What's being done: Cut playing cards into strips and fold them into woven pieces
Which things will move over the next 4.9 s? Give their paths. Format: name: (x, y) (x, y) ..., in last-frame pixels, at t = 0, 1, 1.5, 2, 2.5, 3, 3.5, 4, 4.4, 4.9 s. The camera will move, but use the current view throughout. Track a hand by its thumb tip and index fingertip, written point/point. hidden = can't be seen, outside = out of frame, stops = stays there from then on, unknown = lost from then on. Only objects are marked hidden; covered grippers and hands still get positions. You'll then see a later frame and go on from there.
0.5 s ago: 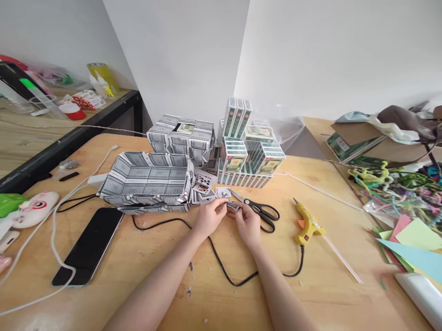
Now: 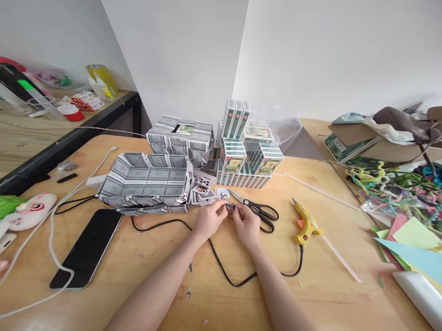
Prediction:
black-handled scissors: (254, 208) (254, 208) (254, 208) (254, 208) (253, 208) (251, 212) (254, 214) (254, 211) (242, 213) (245, 210)
playing card piece: (230, 208) (236, 209) (228, 211) (232, 210) (220, 202) (221, 199) (225, 200) (224, 203) (233, 209) (237, 218)
left hand: (224, 209)/(228, 203) (225, 210)/(229, 207) (224, 204)/(219, 214) (229, 207)/(225, 216) (228, 206)/(220, 207) (227, 203)/(227, 191) (228, 205)/(233, 196) (228, 205)/(229, 203) (234, 211)/(233, 213) (239, 217)/(235, 222)
right hand: (235, 210)/(231, 206) (244, 204)/(244, 209) (236, 213)/(235, 218) (238, 213)/(239, 220) (268, 219)/(262, 209) (261, 221)/(262, 216) (261, 225)/(263, 224) (250, 224)/(253, 219) (237, 220)/(242, 217) (243, 217)/(245, 217)

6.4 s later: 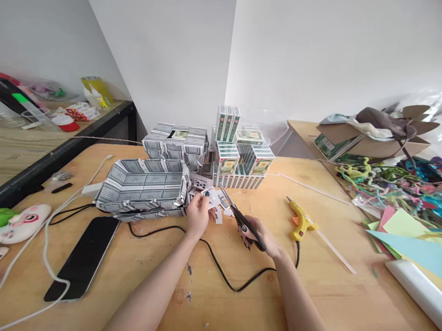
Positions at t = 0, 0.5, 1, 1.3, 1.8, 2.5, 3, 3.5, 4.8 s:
black-handled scissors: (240, 218) (235, 229) (231, 228) (230, 227) (228, 227) (224, 226) stops
left hand: (210, 198)/(209, 204) (200, 201)/(203, 207) (207, 202)/(209, 210) (208, 204)/(210, 215) (207, 204)/(208, 213) (208, 201)/(207, 211) (208, 200)/(206, 210) stops
right hand: (239, 230)/(241, 232) (237, 238)/(235, 245) (232, 237)/(232, 243) (235, 236)/(234, 243) (232, 235)/(232, 243) (225, 231)/(226, 240) (220, 230)/(222, 241) (219, 231)/(222, 241) (216, 233)/(221, 241)

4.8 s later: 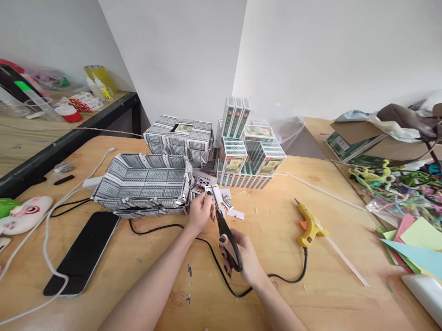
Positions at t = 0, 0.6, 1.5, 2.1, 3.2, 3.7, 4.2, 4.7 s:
black-handled scissors: (224, 230) (232, 227) (257, 208) (252, 206) (264, 213) stops
playing card piece: (212, 195) (217, 197) (225, 201) (225, 205) (231, 196) (231, 200) (229, 203) (230, 204)
left hand: (212, 197)/(207, 207) (217, 201)/(211, 210) (225, 208)/(219, 217) (224, 205)/(220, 218) (227, 208)/(227, 199) (228, 208)/(231, 193) (227, 210)/(228, 196) (227, 210)/(225, 198)
right hand: (219, 236)/(224, 244) (225, 229)/(231, 239) (266, 217)/(264, 209) (260, 213)/(257, 208) (237, 197)/(235, 196) (236, 205)/(236, 204) (236, 208)/(237, 195) (236, 209)/(239, 201)

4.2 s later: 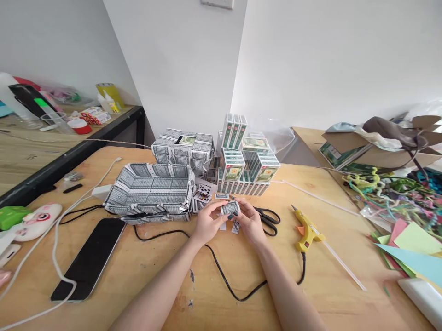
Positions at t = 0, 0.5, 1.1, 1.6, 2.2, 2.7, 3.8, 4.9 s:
left hand: (228, 216)/(229, 203) (228, 215)/(226, 204) (226, 213)/(221, 197) (228, 216)/(229, 210) (229, 213)/(229, 208) (232, 211)/(234, 205) (230, 208)/(232, 210) (232, 211)/(237, 208)
right hand: (237, 213)/(237, 201) (236, 214)/(239, 207) (229, 220)/(227, 206) (226, 222)/(226, 212) (228, 220)/(224, 219) stops

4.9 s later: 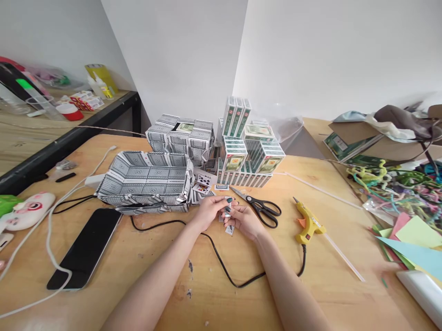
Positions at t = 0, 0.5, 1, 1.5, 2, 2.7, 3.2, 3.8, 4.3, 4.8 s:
right hand: (228, 210)/(224, 213) (227, 208)/(223, 213) (226, 208)/(223, 214) (225, 209)/(221, 213) (224, 209)/(223, 215) (225, 210)/(222, 215) (224, 211)/(222, 215) (225, 211)/(223, 215) (224, 212)/(222, 217) (221, 211)/(219, 221)

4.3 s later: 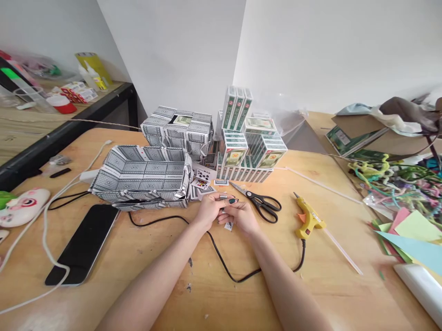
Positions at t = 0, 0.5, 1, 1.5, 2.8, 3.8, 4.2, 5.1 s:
playing card piece: (227, 199) (224, 202) (225, 201) (230, 209) (229, 200) (229, 198) (225, 198) (221, 200)
left hand: (235, 202)/(233, 199) (231, 198)/(230, 201) (227, 191)/(232, 194) (229, 200)/(229, 206) (226, 199)/(227, 197) (224, 205)/(230, 201) (221, 199)/(224, 197) (218, 189)/(223, 198)
right hand: (222, 208)/(220, 212) (220, 207)/(218, 217) (226, 204)/(220, 210) (229, 206)/(226, 212) (234, 199)/(230, 198) (239, 195)/(236, 197) (230, 201)/(225, 201) (220, 213)/(219, 225)

